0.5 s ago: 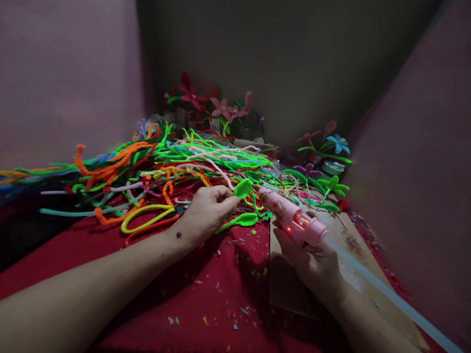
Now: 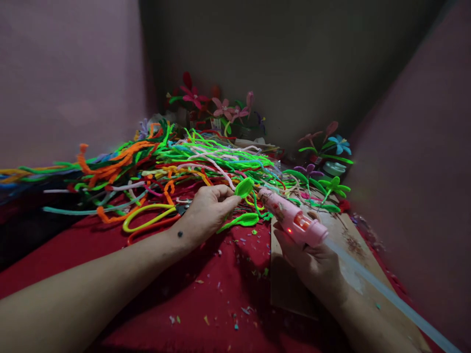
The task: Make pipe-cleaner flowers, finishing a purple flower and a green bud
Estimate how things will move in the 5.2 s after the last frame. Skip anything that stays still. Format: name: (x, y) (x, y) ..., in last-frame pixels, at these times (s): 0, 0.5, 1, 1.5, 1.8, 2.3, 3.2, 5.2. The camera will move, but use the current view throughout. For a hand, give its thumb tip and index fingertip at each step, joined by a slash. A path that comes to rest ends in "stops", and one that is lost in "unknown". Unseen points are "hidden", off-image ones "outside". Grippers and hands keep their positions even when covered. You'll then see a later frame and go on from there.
pink hot glue gun: (294, 219) (295, 218) (292, 219) (293, 219) (291, 220) (289, 221) (287, 222) (282, 226)
right hand: (277, 232)/(276, 201) (275, 232)/(279, 202) (273, 232)/(274, 202) (277, 236)/(276, 206) (273, 237)/(275, 206) (274, 237)/(270, 214) (273, 239)/(268, 221) (272, 240)/(264, 216)

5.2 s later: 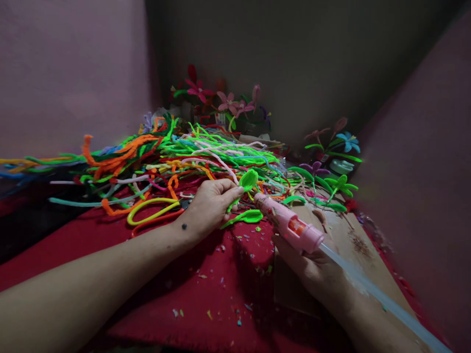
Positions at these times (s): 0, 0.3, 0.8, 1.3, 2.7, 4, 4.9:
pink hot glue gun: (288, 223) (291, 222) (288, 223) (287, 223) (296, 219) (303, 218) (298, 221)
green pipe-cleaner petal: (249, 180) (249, 181) (249, 181) (249, 181) (249, 183) (253, 191) (253, 189)
right hand: (277, 237)/(269, 212) (277, 238)/(271, 220) (276, 237)/(267, 212) (274, 239)/(267, 210) (277, 233)/(275, 202) (285, 225)/(278, 192) (278, 235)/(274, 203)

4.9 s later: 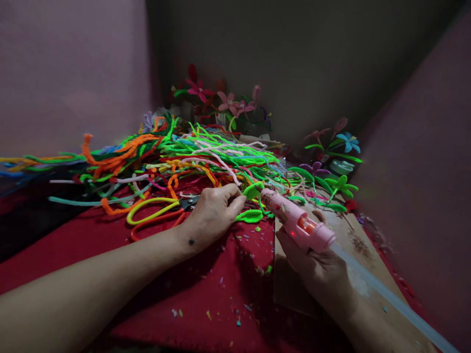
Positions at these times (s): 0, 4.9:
green pipe-cleaner petal: (252, 189) (259, 182)
left hand: (244, 199)/(237, 211) (247, 190)/(245, 199)

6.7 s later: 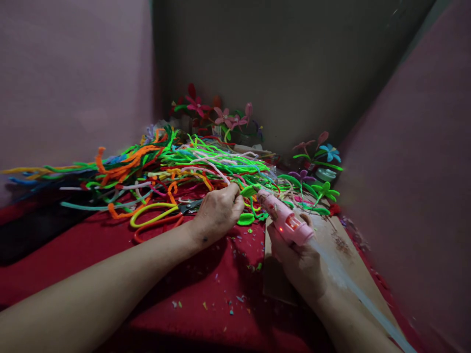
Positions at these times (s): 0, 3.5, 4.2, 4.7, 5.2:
pink hot glue gun: (287, 219) (277, 224) (276, 224) (276, 224) hidden
green pipe-cleaner petal: (251, 190) (250, 194) (250, 193) (250, 194) (241, 181)
right hand: (270, 226)/(271, 199) (265, 234)/(262, 208) unknown

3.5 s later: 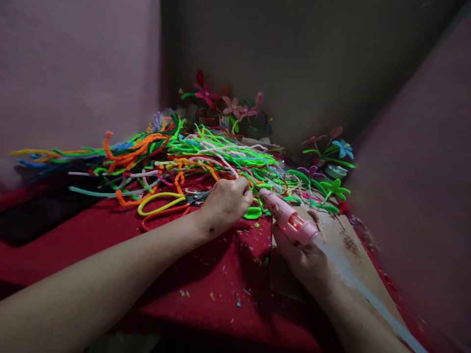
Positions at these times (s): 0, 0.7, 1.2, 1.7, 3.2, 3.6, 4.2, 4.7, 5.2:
pink hot glue gun: (289, 219) (288, 219) (288, 219) hidden (367, 262) stops
green pipe-cleaner petal: (260, 187) (260, 186) (260, 187) (251, 173) (258, 177) (261, 195) (262, 185) (261, 180) (271, 184)
green pipe-cleaner petal: (252, 213) (252, 213) (252, 213) (252, 213) (252, 213) (267, 205) (277, 189) (281, 191) (285, 194)
left hand: (247, 191)/(248, 197) (245, 189)/(246, 197) (245, 189)/(247, 197) (243, 184)/(244, 189) (253, 189)/(249, 185) (256, 204)/(255, 200) (256, 202)/(261, 197) (260, 195)/(258, 191) (263, 197)/(254, 195)

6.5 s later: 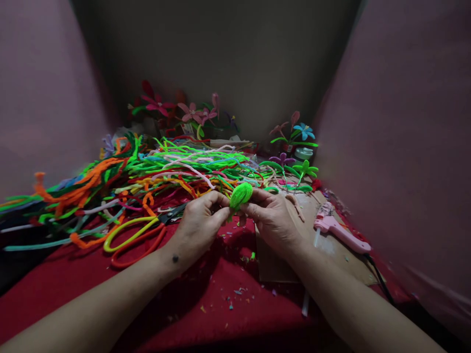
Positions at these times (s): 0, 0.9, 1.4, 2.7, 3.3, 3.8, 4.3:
green pipe-cleaner petal: (239, 193) (236, 195) (234, 199) (234, 204) (235, 208) stops
green pipe-cleaner petal: (245, 195) (240, 196) (239, 200) (237, 209) (237, 212) stops
left hand: (232, 209)/(232, 211) (226, 213)/(234, 216) (228, 214)/(232, 222) (225, 206)/(234, 189) (230, 216)/(243, 204) (229, 217)/(240, 209) (229, 219)/(238, 209)
right hand: (242, 205)/(241, 199) (237, 209)/(239, 206) (234, 212)/(232, 211) (246, 209)/(235, 202) (251, 210)/(245, 213) stops

